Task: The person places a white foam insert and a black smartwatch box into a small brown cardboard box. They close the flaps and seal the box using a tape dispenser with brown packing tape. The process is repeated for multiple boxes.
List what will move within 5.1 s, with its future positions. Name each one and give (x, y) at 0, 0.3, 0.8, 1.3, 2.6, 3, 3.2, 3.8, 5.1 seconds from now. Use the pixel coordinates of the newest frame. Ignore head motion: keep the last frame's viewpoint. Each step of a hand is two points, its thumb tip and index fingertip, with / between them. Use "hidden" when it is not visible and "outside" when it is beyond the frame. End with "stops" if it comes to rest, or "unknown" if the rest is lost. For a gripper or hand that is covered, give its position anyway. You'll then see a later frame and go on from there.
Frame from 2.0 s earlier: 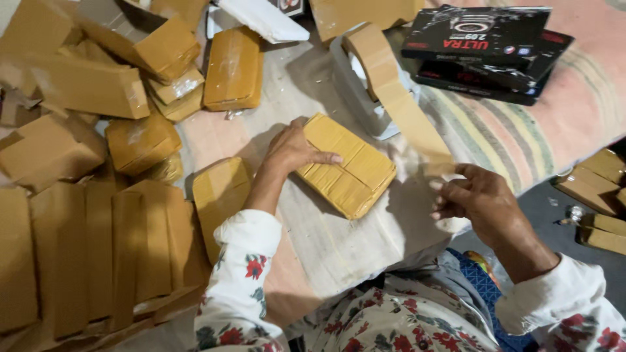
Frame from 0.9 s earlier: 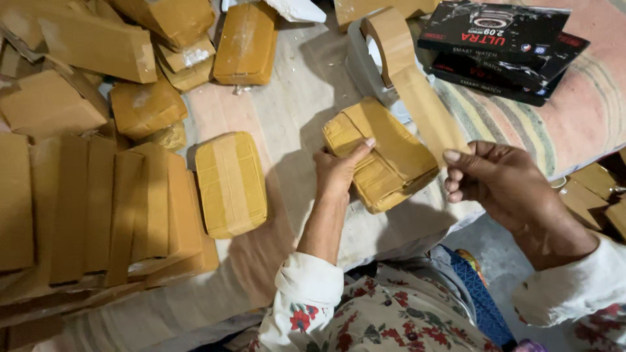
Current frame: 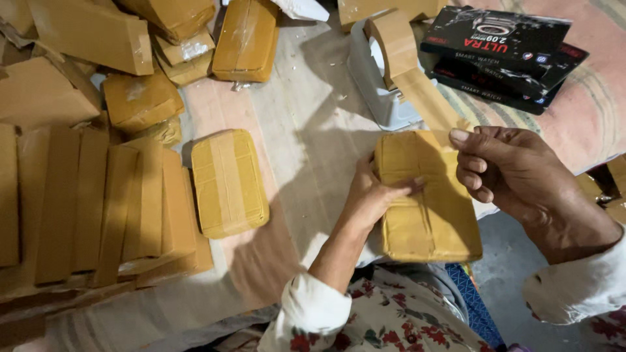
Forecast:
small yellow-brown cardboard box: (427, 196) (436, 172) (339, 182) (300, 137) (317, 161) (319, 160) (333, 159) (439, 167) (445, 165)
roll of brown packing tape: (391, 45) (391, 45) (391, 45) (399, 48) (400, 54) stops
left hand: (421, 181)/(410, 153) (433, 160)/(388, 140) (334, 167)/(299, 148) (389, 24)/(381, 31) (327, 161)/(259, 148) (322, 156)/(313, 148) (333, 161)/(326, 154) (430, 160)/(420, 152) (420, 152)/(409, 144)
right hand: (460, 132)/(471, 152) (466, 129)/(486, 150) (460, 147)/(482, 167) (469, 154)/(484, 178) (495, 214)/(507, 242) (491, 209)/(500, 239) (491, 209)/(500, 241) (492, 218)/(499, 246) (458, 222)/(464, 222)

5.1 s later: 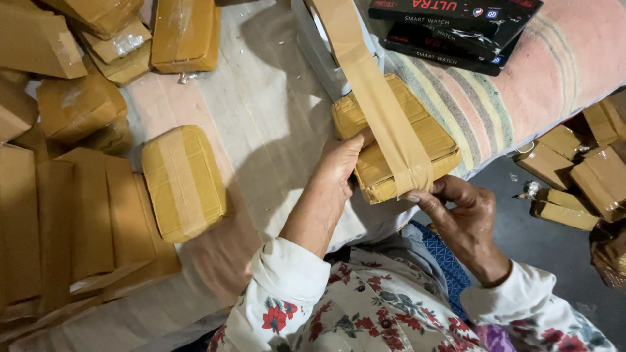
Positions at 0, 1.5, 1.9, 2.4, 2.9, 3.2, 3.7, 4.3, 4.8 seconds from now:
small yellow-brown cardboard box: (396, 139) (393, 139) (399, 144) (400, 151) (402, 154) (405, 153) (404, 154) (403, 152) (395, 150)
left hand: (374, 127)/(366, 118) (389, 139)/(350, 127) (334, 84)/(319, 76) (348, 3)/(348, 13) (347, 12)/(346, 13) (346, 14)/(346, 16) (345, 15)/(345, 18) (337, 21)/(329, 29) (363, 103)/(360, 97)
right hand: (415, 195)/(421, 195) (442, 165)/(425, 157) (444, 167)/(440, 143) (448, 180)/(447, 150) (450, 187)/(449, 156) (454, 189)/(453, 157) (456, 191)/(455, 159) (456, 192)/(456, 159) (449, 191)/(453, 159)

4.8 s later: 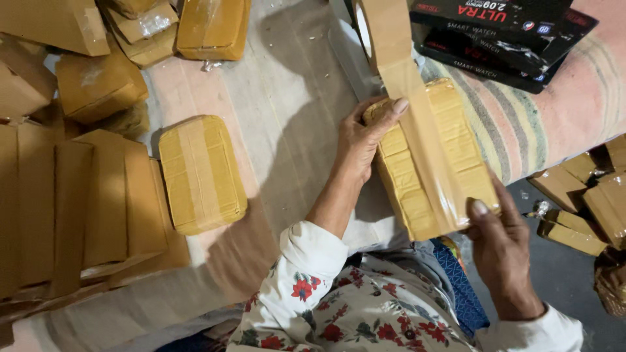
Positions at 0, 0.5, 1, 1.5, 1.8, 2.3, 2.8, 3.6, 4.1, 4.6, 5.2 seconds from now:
small yellow-brown cardboard box: (429, 160) (414, 151) (413, 152) (407, 154) (408, 160) (415, 161) (415, 144) (411, 152) (407, 152) (428, 143) (412, 136)
roll of brown packing tape: (382, 29) (382, 29) (382, 29) (382, 29) (382, 29) (382, 29) (379, 1) (387, 19) (385, 8) outside (361, 2)
left hand: (400, 108)/(393, 102) (383, 117)/(385, 105) (385, 118)/(390, 105) (379, 118)/(385, 103) (382, 118)/(386, 105) (384, 102)/(365, 94) (391, 13)/(382, 28) (414, 83)/(414, 79) (408, 11)/(383, 29) (409, 12)/(394, 17) (395, 44)/(377, 36)
right hand: (478, 207)/(484, 174) (388, 222)/(410, 148) (377, 220)/(410, 146) (355, 176)/(386, 98) (372, 157)/(412, 94) (400, 129)/(402, 108) (406, 132)/(417, 95) (401, 146)/(425, 105) (401, 151)/(425, 108) (431, 179)/(456, 110) (471, 153)/(440, 115)

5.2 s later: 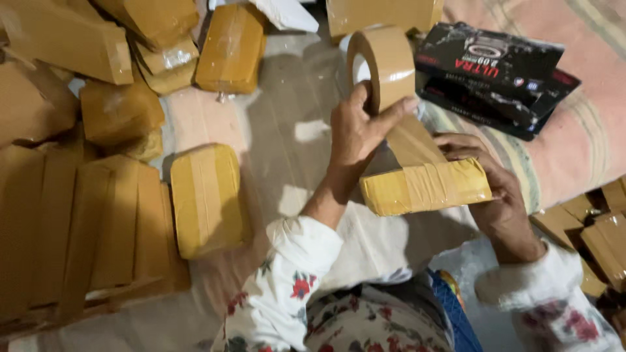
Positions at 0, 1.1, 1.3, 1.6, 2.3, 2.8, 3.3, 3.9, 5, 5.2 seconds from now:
small yellow-brown cardboard box: (425, 184) (444, 240) (439, 246) (441, 244) (432, 246) (436, 241) (441, 217) (438, 223) (435, 218) (435, 216)
roll of brown packing tape: (381, 68) (407, 116) (414, 120) (434, 113) (392, 66) (395, 55) (382, 77) (382, 83) stops
left hand: (412, 106)/(395, 97) (438, 154)/(430, 130) (441, 147)/(437, 127) (450, 139)/(454, 112) (417, 78)/(410, 56) (418, 69)/(414, 47) (405, 82)/(396, 66) (386, 156)/(380, 163) (387, 154)/(391, 162) (387, 155)/(393, 159)
right hand: (481, 204)/(450, 166) (452, 199)/(427, 175) (452, 196)/(431, 174) (456, 206)/(442, 181) (457, 229)/(439, 177) (457, 224)/(441, 181) (462, 212)/(451, 161) (457, 213)/(445, 160) (466, 196)/(458, 174) (465, 196)/(457, 172)

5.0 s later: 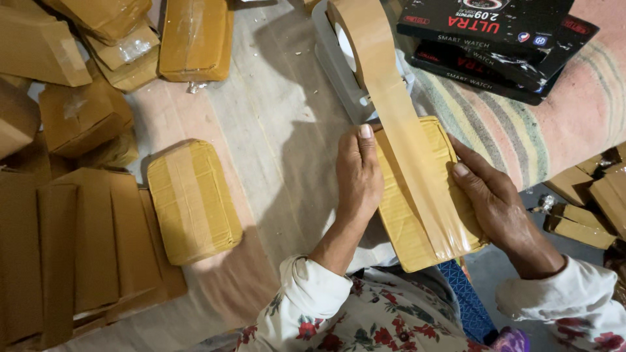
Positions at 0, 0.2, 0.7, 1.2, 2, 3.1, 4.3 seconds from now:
small yellow-brown cardboard box: (426, 194) (426, 192) (421, 190) (411, 178) (405, 180) (405, 184) (419, 191)
roll of brown packing tape: (362, 37) (362, 37) (362, 37) (362, 37) (362, 37) (362, 37) (350, 28)
left hand: (367, 127)/(375, 133) (367, 129)/(376, 131) (364, 131)/(374, 131) (359, 127)/(366, 127) (351, 129)/(363, 127) (347, 130)/(362, 128) (360, 39)/(357, 47)
right hand: (460, 167)/(451, 140) (459, 167)/(450, 138) (456, 167)/(448, 137) (434, 215)/(464, 161) (359, 213)/(381, 135) (385, 149)/(411, 105) (396, 141)/(405, 118)

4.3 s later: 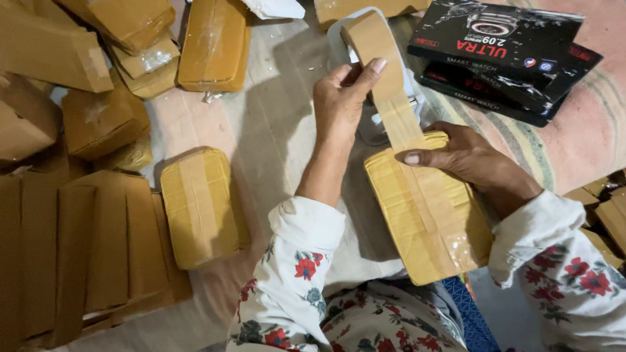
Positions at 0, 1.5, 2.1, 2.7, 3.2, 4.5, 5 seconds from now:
small yellow-brown cardboard box: (430, 208) (434, 215) (448, 236) (402, 241) (390, 248) (307, 168) (303, 164)
roll of brown packing tape: (373, 51) (384, 65) stops
left hand: (382, 62)/(378, 68) (416, 126)/(410, 136) (466, 256)/(476, 212) (400, 246)/(400, 218) (434, 327)/(399, 245) (265, 139)/(238, 138) (254, 137)/(248, 142)
right hand: (410, 158)/(419, 137) (413, 170)/(425, 149) (422, 252)/(454, 197) (393, 261)/(426, 216) (396, 261)/(416, 227) (279, 151)/(307, 117) (307, 151)/(316, 119)

